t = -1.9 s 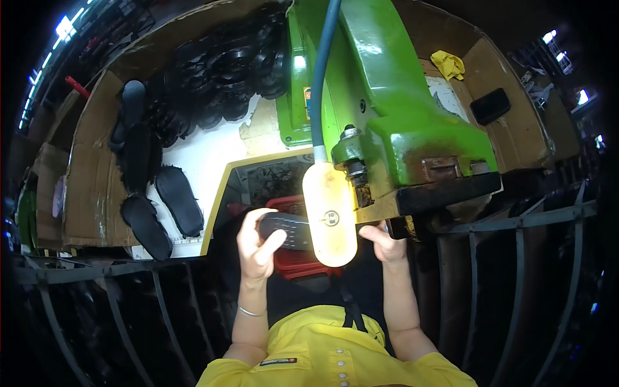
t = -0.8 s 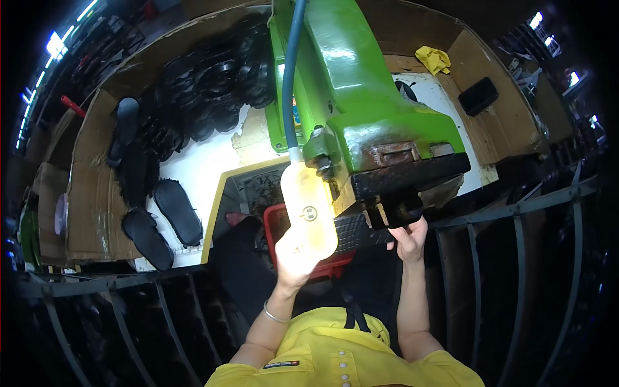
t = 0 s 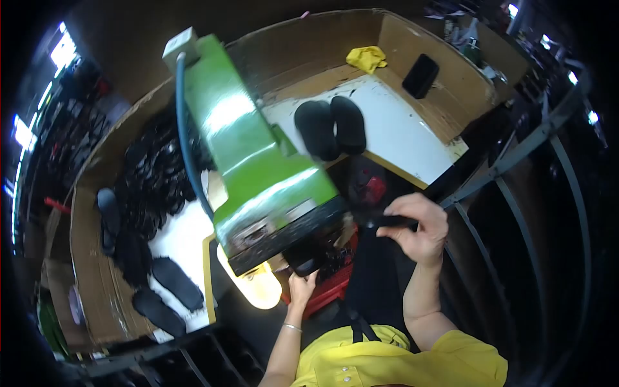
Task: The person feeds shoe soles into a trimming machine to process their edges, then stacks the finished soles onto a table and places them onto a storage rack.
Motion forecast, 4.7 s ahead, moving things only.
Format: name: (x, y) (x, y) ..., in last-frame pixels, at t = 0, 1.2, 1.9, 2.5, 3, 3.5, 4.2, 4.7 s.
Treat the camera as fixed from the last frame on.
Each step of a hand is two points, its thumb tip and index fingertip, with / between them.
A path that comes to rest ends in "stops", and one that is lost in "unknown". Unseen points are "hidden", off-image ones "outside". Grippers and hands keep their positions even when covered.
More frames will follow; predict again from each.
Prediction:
black rubber shoe sole: (177, 283) (297, 286) (336, 275) (337, 268) (327, 256) (300, 283) (336, 262) (285, 277)
left hand: (315, 271)/(310, 263) (293, 285)/(263, 278) (324, 262)/(319, 257) (313, 275)/(297, 266) (309, 275)/(286, 258) (296, 303)/(287, 294) (320, 270)/(304, 255) (263, 291)/(248, 276)
right hand: (374, 229)/(393, 214) (320, 304)/(314, 293) (343, 299)/(341, 283) (365, 278)/(365, 264) (365, 233)/(367, 216) (315, 266)/(312, 236) (372, 247)/(374, 234) (324, 257)/(324, 241)

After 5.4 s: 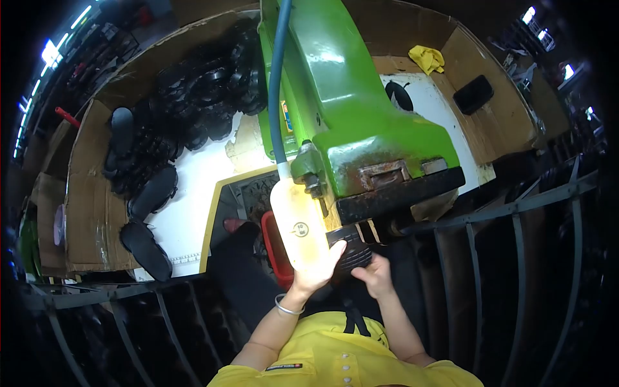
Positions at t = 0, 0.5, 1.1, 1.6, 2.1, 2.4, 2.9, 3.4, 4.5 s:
black rubber shoe sole: (348, 252) (347, 240) (427, 128) (395, 106) hidden hidden hidden hidden hidden
black rubber shoe sole: (145, 250) (145, 250) (145, 250) (145, 250) (188, 250) (268, 256) (333, 253) (359, 256) (367, 229)
left hand: (339, 243)/(333, 229) (320, 257)/(292, 221) (356, 252)/(360, 244) (175, 265)/(158, 254) (186, 272)/(166, 269) (258, 256)/(230, 243) (333, 250)/(322, 240) (347, 247)/(336, 228) (345, 244)/(338, 224)
right hand: (352, 269)/(355, 256) (383, 224)/(393, 209) (428, 143)/(433, 128) (415, 144)/(419, 137) (516, 376)/outside outside (386, 275)/(385, 239) (383, 277)/(377, 256) (422, 216)/(424, 194)

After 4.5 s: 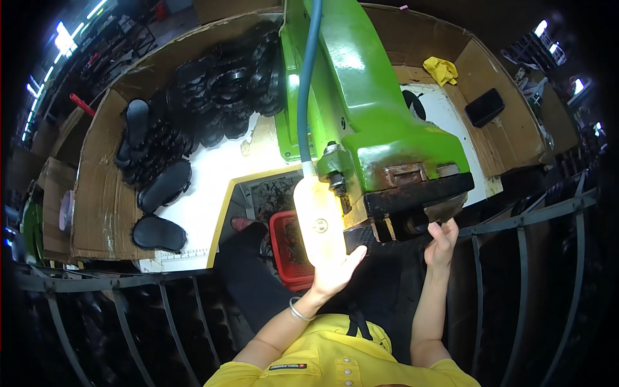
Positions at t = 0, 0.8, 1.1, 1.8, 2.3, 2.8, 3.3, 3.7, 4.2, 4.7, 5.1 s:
black rubber shoe sole: (377, 232) (318, 250) (355, 235) (359, 240) (333, 246) (454, 165) hidden hidden hidden hidden hidden
black rubber shoe sole: (159, 234) (159, 234) (159, 234) (159, 234) (159, 234) (159, 234) (159, 234) (159, 234) (186, 245) (333, 269) (358, 256)
left hand: (355, 247)/(349, 227) (293, 267)/(287, 260) (351, 246)/(347, 235) (324, 255)/(316, 237) (319, 273)/(316, 265) outside/(262, 374) outside outside (220, 264)/(203, 251) (329, 271)/(298, 247) (351, 243)/(346, 232)
right hand: (430, 223)/(434, 202) (345, 239)/(354, 216) (355, 241)/(367, 223) (394, 230)/(399, 214) (339, 244)/(355, 229) (454, 183)/(470, 178) (395, 152)/(403, 135) (391, 204)/(396, 192) (364, 237)/(367, 228) (335, 294)/(333, 276) (346, 289)/(347, 265)

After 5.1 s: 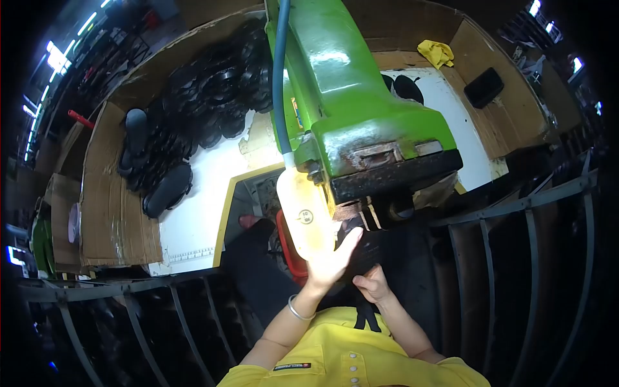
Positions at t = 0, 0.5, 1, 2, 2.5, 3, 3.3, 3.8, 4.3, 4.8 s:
black rubber shoe sole: (360, 247) (380, 240) (352, 232) (358, 243) (370, 218) (357, 233) (316, 239) (335, 240) (426, 103) hidden
black rubber shoe sole: (167, 190) (167, 190) (167, 190) (167, 190) (167, 190) (167, 190) (167, 190) (167, 190) (172, 190) (199, 220)
left hand: (351, 234)/(346, 222) (354, 242)/(345, 222) (318, 237)/(310, 225) (347, 249)/(338, 229) (349, 237)/(344, 228) (329, 233)/(327, 223) (286, 239)/(273, 219) (326, 269)/(320, 262) (200, 185)/(181, 185) (222, 249)/(218, 245)
right hand: (351, 281)/(351, 256) (406, 252)/(411, 238) (390, 225)/(394, 199) (369, 269)/(369, 254) (411, 214)/(410, 203) (413, 215)/(415, 197) (367, 231)/(373, 211) (342, 238)/(356, 222) (427, 133)/(430, 123) (375, 216)/(375, 202)

